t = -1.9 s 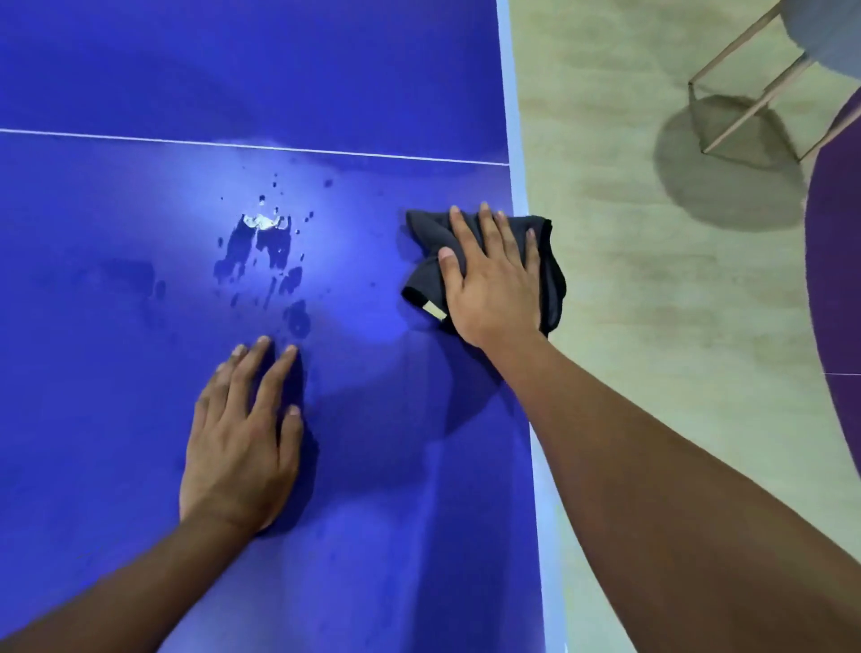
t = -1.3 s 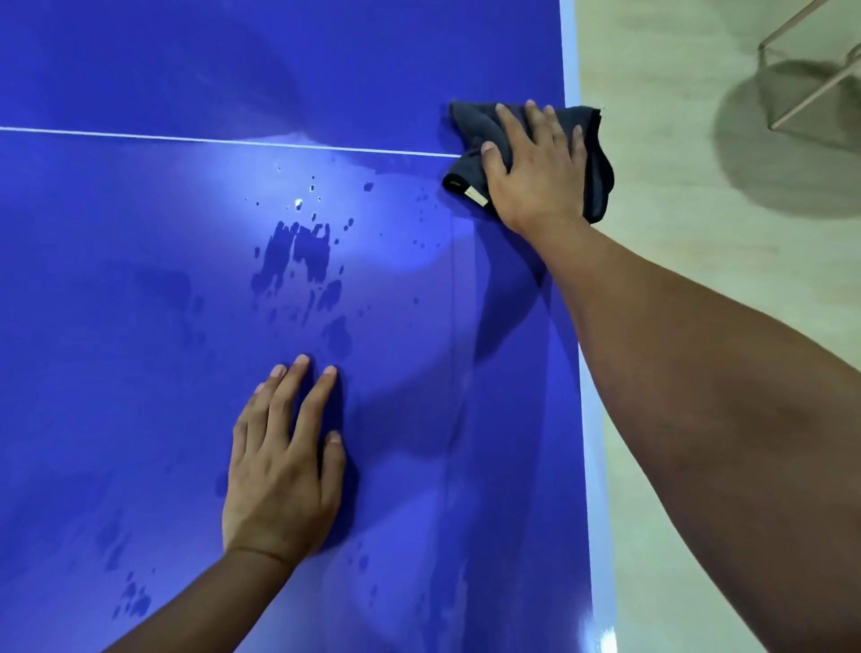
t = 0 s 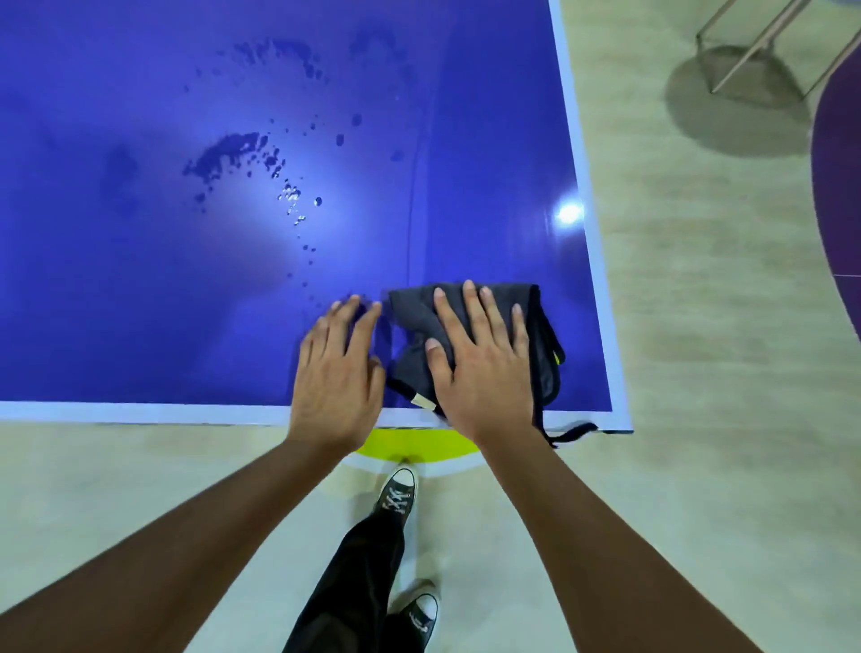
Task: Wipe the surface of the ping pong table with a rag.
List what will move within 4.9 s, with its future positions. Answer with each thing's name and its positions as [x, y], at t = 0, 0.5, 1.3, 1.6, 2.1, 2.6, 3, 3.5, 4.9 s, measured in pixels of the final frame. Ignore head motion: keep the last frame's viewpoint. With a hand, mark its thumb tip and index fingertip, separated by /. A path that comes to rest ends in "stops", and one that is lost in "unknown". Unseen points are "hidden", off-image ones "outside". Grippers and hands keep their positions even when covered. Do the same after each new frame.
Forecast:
dark gray rag: [474, 350] [441, 350] [432, 84] [445, 21] outside [387, 54] [350, 196] [299, 371] outside
left hand: [368, 359]/[369, 312] [353, 358]/[351, 326] [357, 78]/[357, 65] [359, 79]/[357, 64] [359, 78]/[356, 61] [323, 70]/[329, 68] [233, 262]/[237, 232] [193, 368]/[201, 327] [183, 55]/[184, 33]
right hand: [438, 341]/[447, 295] [401, 340]/[410, 294] [406, 69]/[419, 44] [417, 8]/outside outside [357, 54]/[355, 28] [314, 195]/[319, 161] [261, 366]/[273, 318] outside

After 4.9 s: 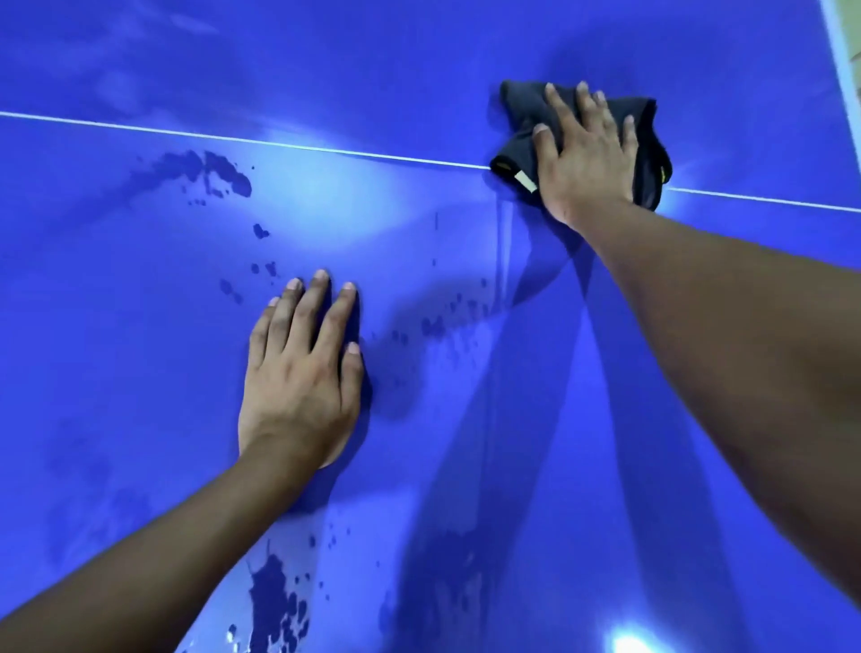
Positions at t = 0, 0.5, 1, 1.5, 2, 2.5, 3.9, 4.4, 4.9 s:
dark gray rag: [581, 148] [498, 271] [458, 641] outside outside [404, 414] outside outside outside
left hand: [344, 346]/[336, 290] [344, 347]/[339, 295] outside outside outside [224, 415]/[232, 355] outside/[158, 573] outside outside
right hand: [544, 131]/[557, 91] [456, 268]/[455, 216] [404, 652]/[403, 570] outside outside [356, 403]/[365, 340] outside/[223, 596] outside outside

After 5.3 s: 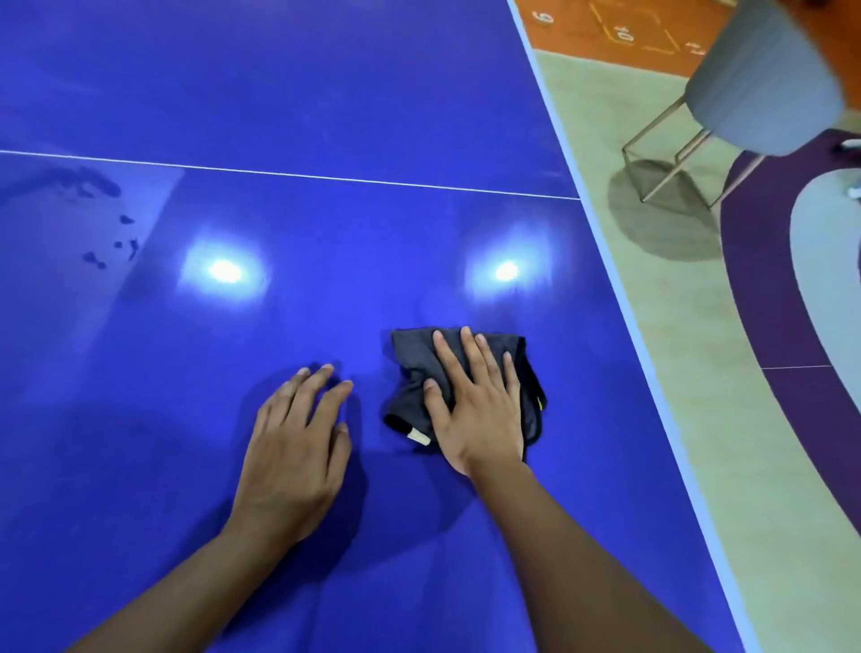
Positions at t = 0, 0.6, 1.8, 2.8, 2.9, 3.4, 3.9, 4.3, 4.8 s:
dark gray rag: [465, 389] [536, 248] [310, 209] [564, 235] [573, 238] [510, 274] [184, 334] [311, 366] [626, 378]
left hand: [339, 427]/[345, 393] [403, 320]/[387, 291] [248, 382]/[233, 342] [408, 401]/[393, 357] [408, 403]/[393, 359] [380, 409]/[374, 360] [189, 514]/[176, 458] [318, 546]/[300, 488] [433, 566]/[414, 506]
right hand: [433, 381]/[444, 334] [515, 237]/[520, 209] [274, 211]/[276, 176] [545, 224]/[550, 201] [555, 230]/[560, 207] [484, 265]/[494, 235] [142, 357]/[135, 307] [279, 381]/[270, 333] [603, 373]/[603, 334]

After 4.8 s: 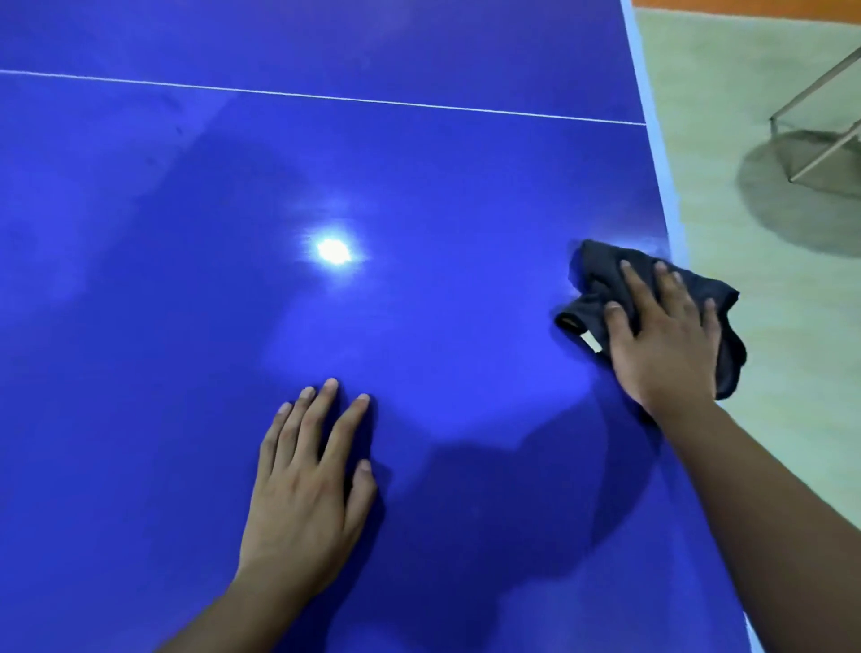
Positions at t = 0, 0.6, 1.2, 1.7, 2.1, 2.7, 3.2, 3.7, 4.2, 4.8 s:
dark gray rag: [652, 319] [605, 321] [133, 370] [291, 352] [658, 401] [610, 446] [165, 438] [126, 488] [627, 582] outside
left hand: [359, 460]/[359, 403] [207, 468]/[201, 410] [66, 550]/[68, 480] [238, 611]/[243, 524] [311, 609]/[313, 525] [186, 644]/[204, 565] outside outside outside outside
right hand: [618, 307]/[633, 267] [559, 298]/[594, 265] [80, 396]/[85, 338] [249, 367]/[252, 315] [620, 388]/[638, 341] [565, 427]/[600, 376] [112, 448]/[143, 381] [67, 513]/[80, 445] [584, 573]/[604, 503] [538, 639]/[587, 573]

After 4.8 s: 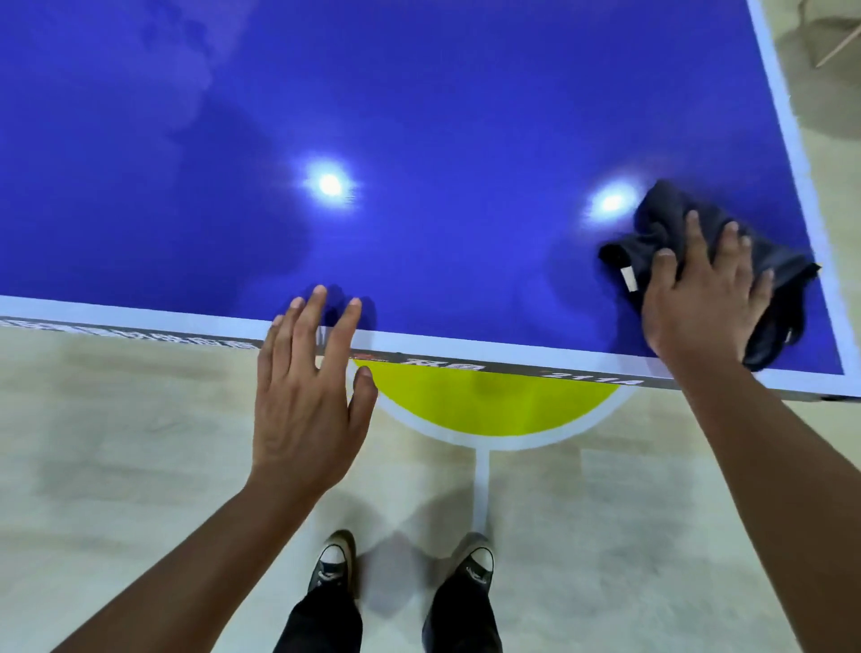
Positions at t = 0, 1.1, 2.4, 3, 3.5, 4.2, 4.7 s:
dark gray rag: [708, 275] [455, 290] [395, 286] [178, 231] [231, 75] outside outside
left hand: [354, 364]/[342, 305] [339, 414]/[342, 342] [250, 405]/[237, 336] [23, 286]/[38, 252] [77, 153]/[95, 131] outside outside
right hand: [667, 252]/[700, 217] [420, 288]/[427, 238] [349, 280]/[364, 227] [126, 226]/[147, 170] [190, 65]/[209, 21] outside outside

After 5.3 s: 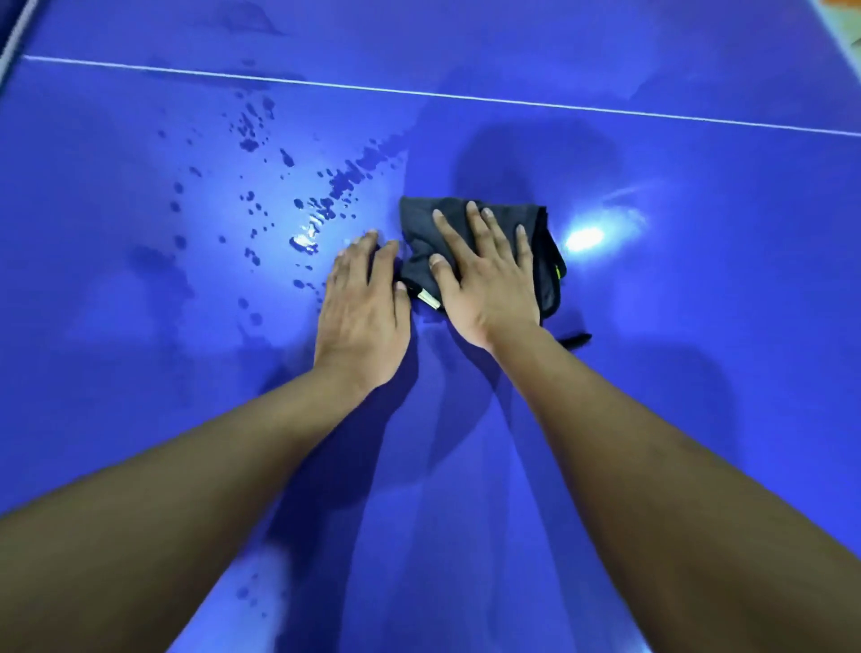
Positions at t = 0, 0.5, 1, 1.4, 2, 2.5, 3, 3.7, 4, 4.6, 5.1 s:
dark gray rag: [483, 260] [482, 564] outside outside [387, 306] [390, 135] [361, 158] [290, 491] outside [191, 591] [219, 263]
left hand: [392, 283]/[383, 251] outside/[330, 591] outside outside [235, 251]/[241, 218] [245, 232]/[258, 204] [242, 239]/[253, 202] outside/[16, 601] outside outside/[10, 625] [57, 294]/[68, 248]
right hand: [439, 256]/[443, 212] [432, 570]/[437, 490] outside/[423, 646] outside/[374, 578] [345, 303]/[358, 254] [353, 130]/[361, 95] [322, 158]/[324, 120] [229, 498]/[239, 423] outside/[191, 643] [120, 598]/[141, 510] [170, 259]/[187, 210]

